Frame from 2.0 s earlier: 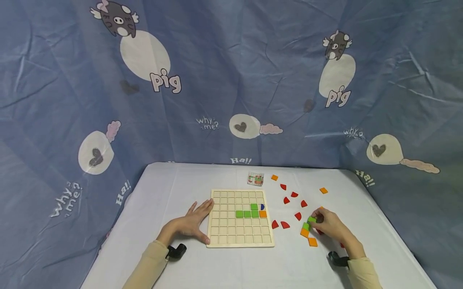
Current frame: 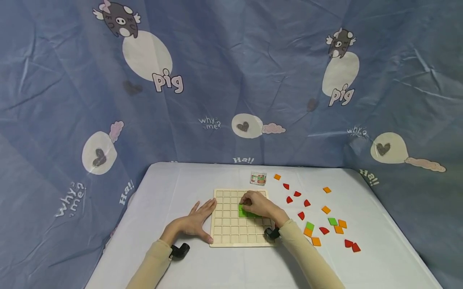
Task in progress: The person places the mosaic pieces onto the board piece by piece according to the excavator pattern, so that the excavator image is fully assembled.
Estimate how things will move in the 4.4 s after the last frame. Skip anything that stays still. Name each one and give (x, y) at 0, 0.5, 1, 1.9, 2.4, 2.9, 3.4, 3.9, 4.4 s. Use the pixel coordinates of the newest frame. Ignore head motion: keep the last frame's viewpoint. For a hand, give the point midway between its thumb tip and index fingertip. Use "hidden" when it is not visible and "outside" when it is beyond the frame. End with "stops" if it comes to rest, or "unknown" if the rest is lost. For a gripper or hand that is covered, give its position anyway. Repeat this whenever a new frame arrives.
red quarter-circle tile: (289, 200) (289, 200) (289, 200) (287, 201) (280, 200) (257, 203) (250, 206) stops
right hand: (237, 206) (266, 197) (285, 200) (284, 202) (276, 202) (253, 205) (245, 207) stops

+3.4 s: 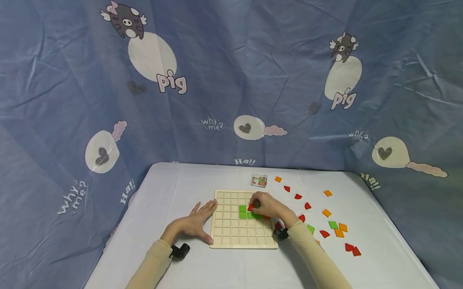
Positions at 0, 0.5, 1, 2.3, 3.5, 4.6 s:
red quarter-circle tile: (307, 206) (307, 206) (307, 206) (308, 205) (287, 207) (243, 222)
right hand: (246, 208) (246, 209) (246, 208) (301, 205) (282, 208) (238, 225)

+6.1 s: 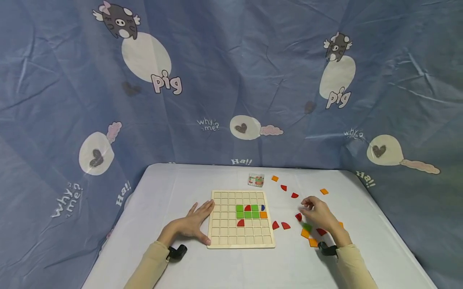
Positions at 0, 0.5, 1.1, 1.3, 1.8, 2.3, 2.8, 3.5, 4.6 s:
orange square tile: (323, 211) (323, 211) (322, 210) (314, 209) (273, 213) (249, 222) stops
right hand: (296, 207) (319, 212) (317, 212) (307, 210) (269, 214) (244, 223) (243, 223) (264, 222) (301, 235)

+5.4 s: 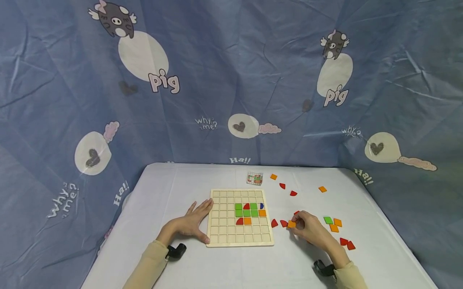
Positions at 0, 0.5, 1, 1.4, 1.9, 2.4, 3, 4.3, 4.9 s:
orange square tile: (292, 225) (261, 222) (256, 220) stops
red quarter-circle tile: (297, 213) (297, 213) (297, 213) (297, 213) (297, 213) (297, 213) (298, 212) (267, 217) (264, 220)
right hand: (287, 226) (257, 223) (252, 221) (251, 222) (260, 217) (292, 214) (291, 215) (258, 221) (257, 222)

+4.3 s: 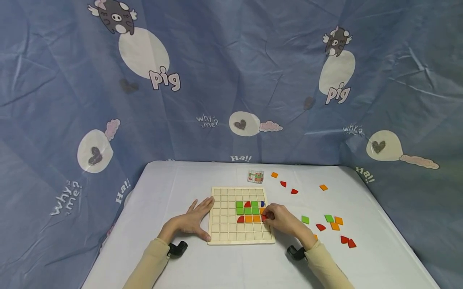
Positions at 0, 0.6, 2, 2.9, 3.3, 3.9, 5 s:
red quarter-circle tile: hidden hidden (285, 219) (285, 220) (285, 220) (268, 226) (266, 225)
right hand: (259, 219) (258, 220) (279, 220) (279, 222) (278, 222) (261, 228) (261, 226)

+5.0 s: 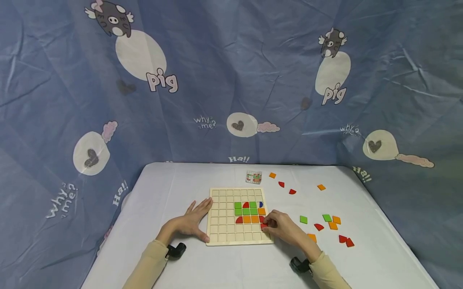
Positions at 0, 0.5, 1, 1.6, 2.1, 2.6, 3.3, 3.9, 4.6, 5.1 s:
orange square tile: (336, 220) (336, 220) (336, 220) (336, 219) (337, 220) (313, 215) (258, 226) stops
right hand: (259, 227) (289, 217) (325, 219) (332, 221) (333, 222) (307, 216) (254, 227) (251, 228) (250, 229) (253, 226)

